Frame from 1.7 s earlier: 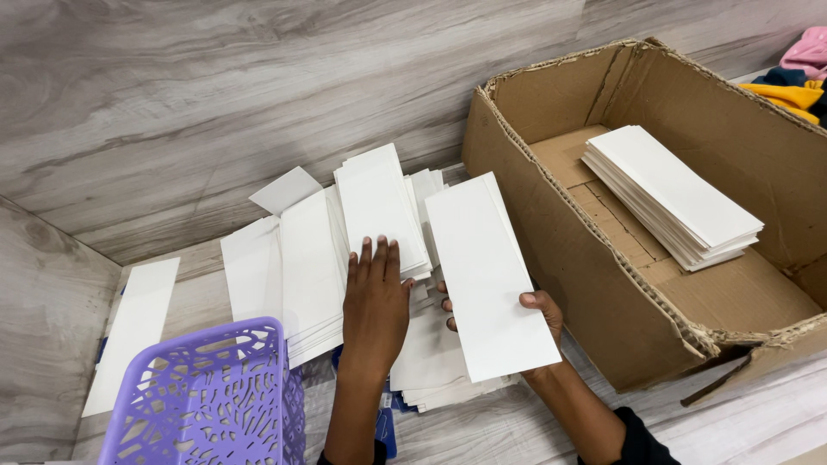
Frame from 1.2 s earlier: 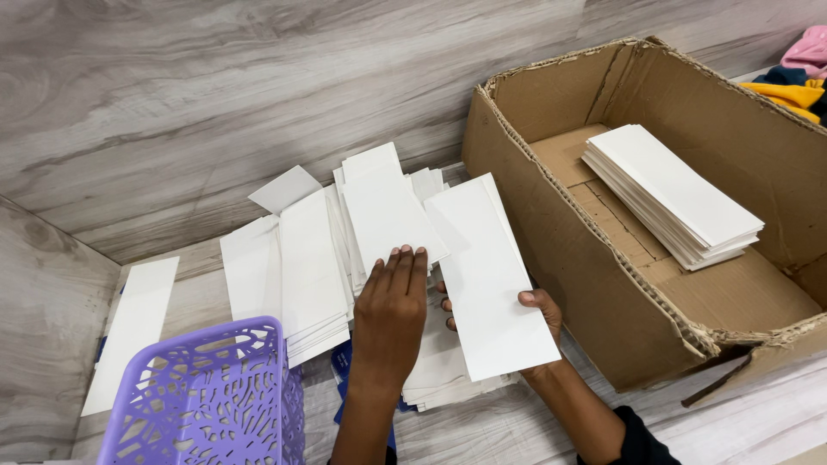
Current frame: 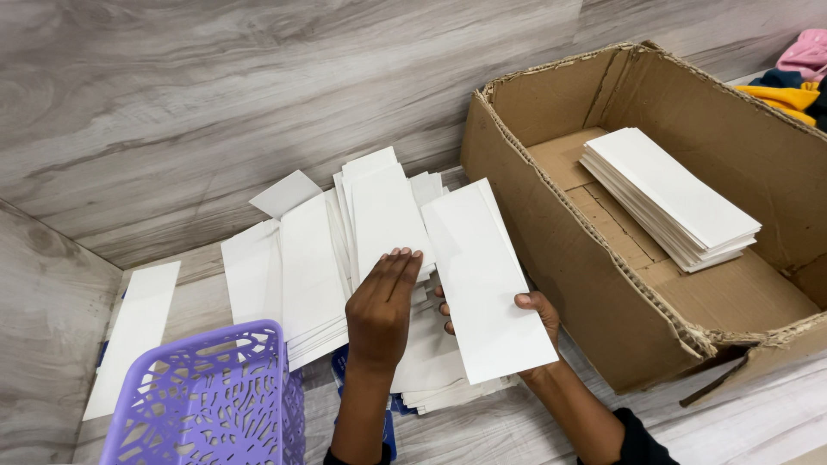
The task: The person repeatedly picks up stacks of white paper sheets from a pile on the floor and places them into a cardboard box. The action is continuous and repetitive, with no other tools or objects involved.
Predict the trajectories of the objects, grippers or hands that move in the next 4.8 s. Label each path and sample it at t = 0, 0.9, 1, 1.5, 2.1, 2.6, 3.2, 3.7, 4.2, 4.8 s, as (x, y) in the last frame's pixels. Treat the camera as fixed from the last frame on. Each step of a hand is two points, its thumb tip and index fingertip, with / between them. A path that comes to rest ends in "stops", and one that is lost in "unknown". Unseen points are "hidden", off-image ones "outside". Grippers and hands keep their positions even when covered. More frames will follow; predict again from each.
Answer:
stack of white paper sheets: (486, 279) (485, 263) (484, 246) (431, 247) (571, 77) (608, 188) (589, 235) (586, 241) (600, 224) (600, 224)
left hand: (411, 272)/(416, 255) (472, 331)/(445, 287) (466, 326)/(441, 287) (448, 324)/(410, 287) (613, 171)/(555, 102) (639, 204)/(643, 176) (642, 211)/(650, 199) (634, 213)/(648, 203) (586, 243)/(598, 212) (392, 289)/(391, 249)
right hand: (521, 301)/(460, 272) (498, 330)/(504, 280) (490, 322)/(505, 265) (462, 327)/(477, 272) (555, 152)/(567, 111) (600, 213)/(637, 193) (580, 259)/(614, 230) (591, 261)/(604, 239) (598, 178)/(627, 139) (465, 282)/(447, 280)

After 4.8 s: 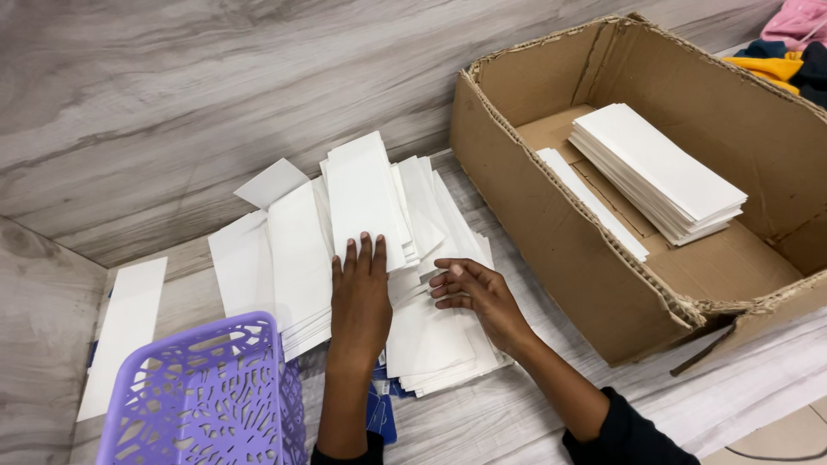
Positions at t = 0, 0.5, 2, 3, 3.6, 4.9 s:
stack of white paper sheets: (364, 204) (464, 262) (481, 262) (479, 258) (476, 263) (472, 264)
left hand: (379, 277)/(378, 237) (487, 352)/(493, 308) (401, 262)/(377, 224) (489, 343)/(499, 312) (377, 275)/(380, 239) (387, 271)/(383, 246)
right hand: (453, 268)/(436, 267) (501, 278)/(440, 265) (516, 272)/(450, 251) (527, 262)/(454, 249) (516, 268)/(446, 248) (513, 279)/(444, 254)

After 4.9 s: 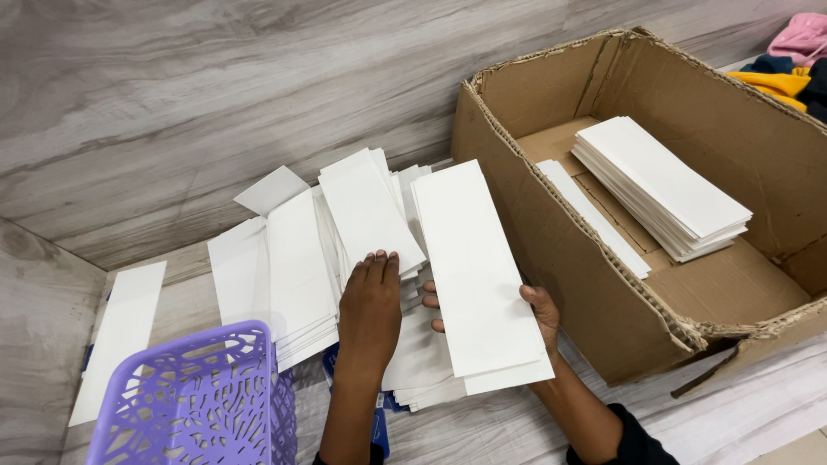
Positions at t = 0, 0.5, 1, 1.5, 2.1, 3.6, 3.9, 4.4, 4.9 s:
left hand: (394, 281)/(390, 255) (389, 269)/(392, 252) (527, 365)/(513, 341) (469, 297)/(435, 241) (393, 277)/(382, 252) (398, 273)/(378, 242) (380, 282)/(384, 252) (484, 325)/(491, 306) (401, 281)/(378, 243)
right hand: (521, 292)/(451, 265) (515, 292)/(453, 265) (516, 295)/(462, 284) (514, 309)/(477, 300) (530, 280)/(458, 256) (528, 276)/(459, 261) (526, 276)/(457, 260) (533, 274)/(462, 264) (517, 288)/(452, 264)

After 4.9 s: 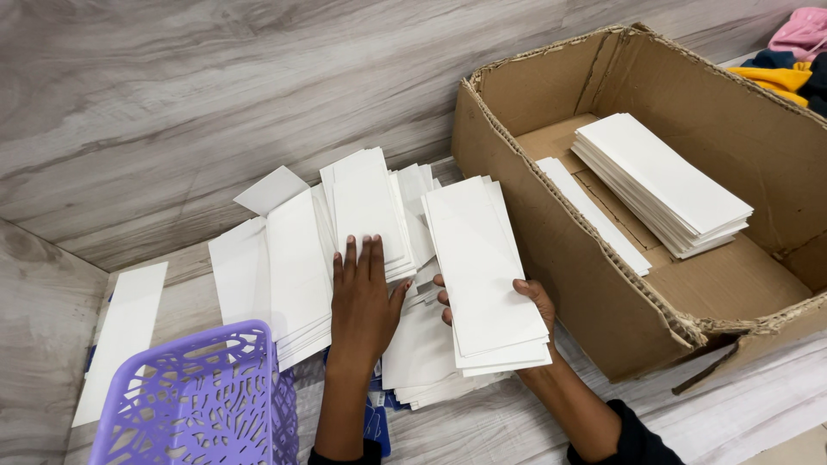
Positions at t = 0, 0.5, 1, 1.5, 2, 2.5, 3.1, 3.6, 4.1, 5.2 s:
stack of white paper sheets: (485, 275) (479, 274) (479, 268) (490, 250) (440, 225) (547, 92) (594, 216) (593, 219) (589, 213) (589, 213)
left hand: (403, 277)/(379, 240) (430, 294)/(443, 265) (454, 295)/(413, 240) (436, 311)/(415, 262) (447, 295)/(419, 255) (570, 140)/(536, 119) (611, 199)/(600, 208) (622, 201)/(608, 212) (619, 165)/(630, 154) (397, 284)/(385, 256)
right hand: (518, 283)/(453, 260) (508, 280)/(476, 273) (504, 308)/(494, 303) (473, 316)/(480, 282) (465, 311)/(494, 233) (563, 174)/(618, 88) (589, 230)/(606, 225) (591, 249)/(590, 228) (597, 206)/(601, 197) (457, 293)/(442, 299)

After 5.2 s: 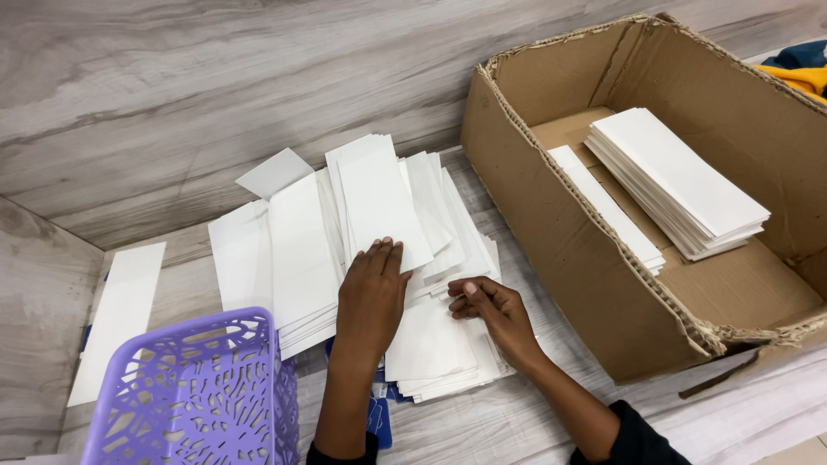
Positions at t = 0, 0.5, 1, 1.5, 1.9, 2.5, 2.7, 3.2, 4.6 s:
stack of white paper sheets: (381, 207) (468, 251) (494, 259) stops
left hand: (407, 273)/(396, 243) (484, 343)/(501, 305) (407, 281)/(395, 240) (421, 291)/(424, 251) (504, 348)/(524, 315) (376, 280)/(385, 241) (379, 281)/(390, 250) (449, 305)/(474, 283) (386, 280)/(400, 251)
right hand: (469, 286)/(451, 290) (527, 266)/(465, 266) (532, 264)/(465, 252) (527, 263)/(465, 256) (539, 255)/(462, 248) (533, 259)/(463, 254) (532, 260)/(463, 253) (534, 258)/(470, 254) (524, 277)/(461, 261)

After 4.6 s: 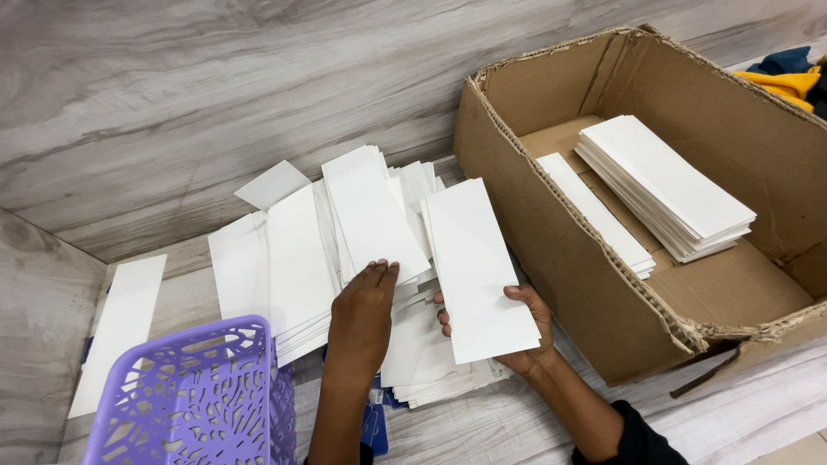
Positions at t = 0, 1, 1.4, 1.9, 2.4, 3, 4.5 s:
left hand: (378, 293)/(391, 263) (403, 292)/(398, 256) (415, 297)/(427, 259) (464, 309)/(456, 278) (378, 289)/(387, 260) (386, 286)/(388, 254) (490, 348)/(506, 319)
right hand: (512, 285)/(452, 272) (518, 287)/(455, 270) (519, 279)/(456, 276) (521, 279)/(465, 269) (519, 283)/(457, 268) (516, 285)/(455, 271) (526, 271)/(462, 271)

